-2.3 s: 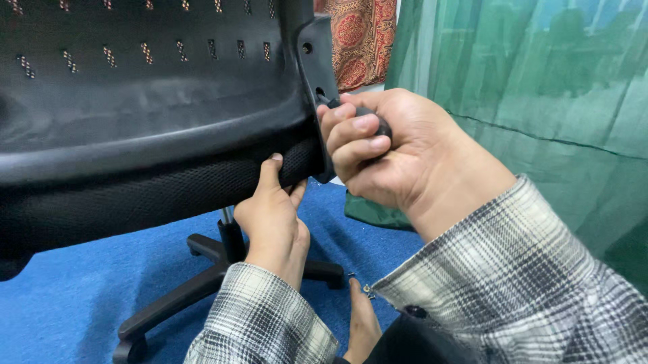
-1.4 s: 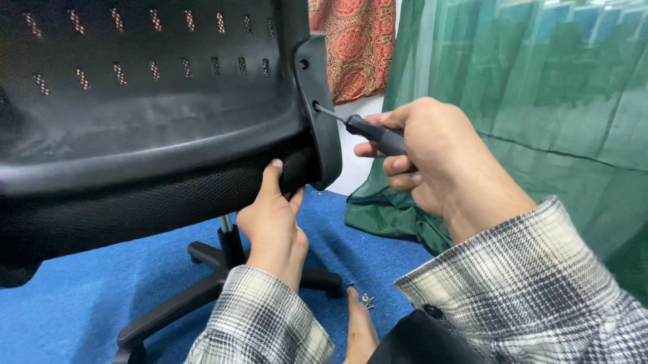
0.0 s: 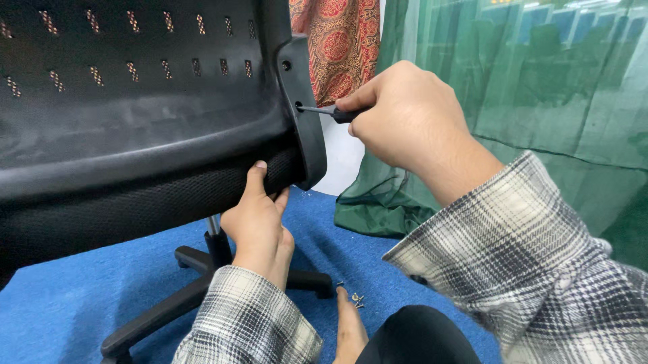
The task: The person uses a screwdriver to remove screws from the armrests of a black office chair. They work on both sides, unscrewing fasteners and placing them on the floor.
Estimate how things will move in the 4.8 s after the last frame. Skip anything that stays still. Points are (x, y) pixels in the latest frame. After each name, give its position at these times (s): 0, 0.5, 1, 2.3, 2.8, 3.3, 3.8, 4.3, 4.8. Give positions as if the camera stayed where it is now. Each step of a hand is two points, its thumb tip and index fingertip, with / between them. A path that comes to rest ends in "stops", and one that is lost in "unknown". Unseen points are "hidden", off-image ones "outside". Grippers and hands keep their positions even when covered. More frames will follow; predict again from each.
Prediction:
black-handled screwdriver: (350, 114) (359, 114) (337, 109) (346, 102) (347, 112) (338, 107) (353, 114) (326, 111) (350, 98)
right hand: (352, 123)/(340, 102) (364, 99)/(351, 113) (362, 110)/(337, 102) (348, 100)/(341, 99) (350, 95)/(347, 105) (349, 115)/(328, 100) (357, 101)/(337, 104) (346, 117)/(324, 99) (365, 79)/(347, 97)

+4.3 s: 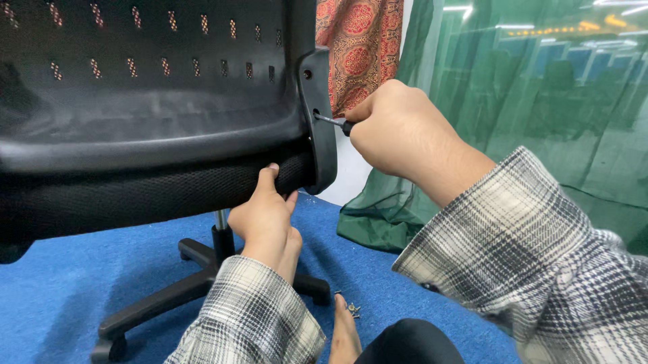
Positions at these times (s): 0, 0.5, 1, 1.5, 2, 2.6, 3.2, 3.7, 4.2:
black-handled screwdriver: (350, 127) (374, 117) (351, 124) (369, 128) (368, 125) (368, 125) (368, 133) (363, 132) (369, 135)
right hand: (369, 134)/(349, 116) (390, 102)/(371, 116) (361, 128)/(355, 110) (381, 130)/(379, 126) (383, 107)/(380, 117) (385, 103)/(374, 115) (360, 118)/(367, 119) (369, 143)/(363, 143) (368, 123)/(354, 145)

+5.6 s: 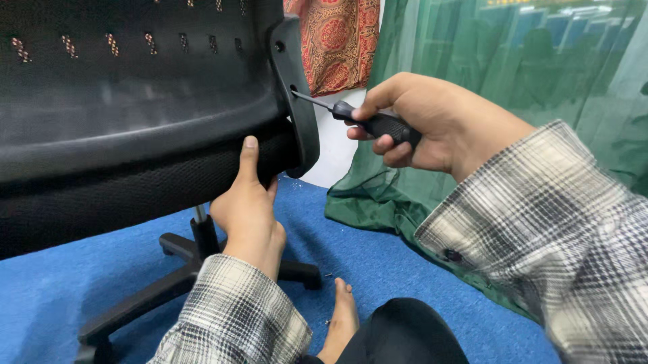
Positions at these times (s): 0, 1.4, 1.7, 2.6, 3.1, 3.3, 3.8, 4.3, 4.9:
black-handled screwdriver: (356, 117) (335, 91) (335, 93) (336, 97) (346, 100) (344, 89) (343, 85) (332, 85) (328, 88)
left hand: (251, 142)/(252, 155) (194, 141)/(196, 148) (210, 151)/(205, 151) (203, 150)/(202, 153) (209, 151)/(203, 153) (209, 150)/(207, 152) (210, 152)/(208, 153) (205, 150)/(202, 153) (202, 153)/(201, 153)
right hand: (364, 110)/(362, 117) (344, 78)/(354, 110) (348, 101)/(336, 89) (346, 99)/(339, 104) (360, 85)/(357, 93) (355, 87)/(346, 85) (356, 63)/(354, 74) (334, 82)/(342, 78) (335, 87)/(327, 84)

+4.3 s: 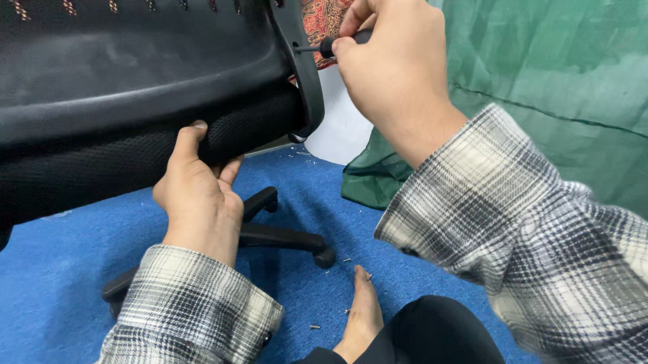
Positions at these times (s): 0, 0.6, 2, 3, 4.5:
black-handled screwdriver: (339, 44) (332, 47) (357, 59) (357, 62) (346, 52)
right hand: (343, 41)/(352, 35) (341, 46)/(332, 42) (375, 30)/(367, 50) (369, 73)/(354, 55) (346, 42)/(392, 21)

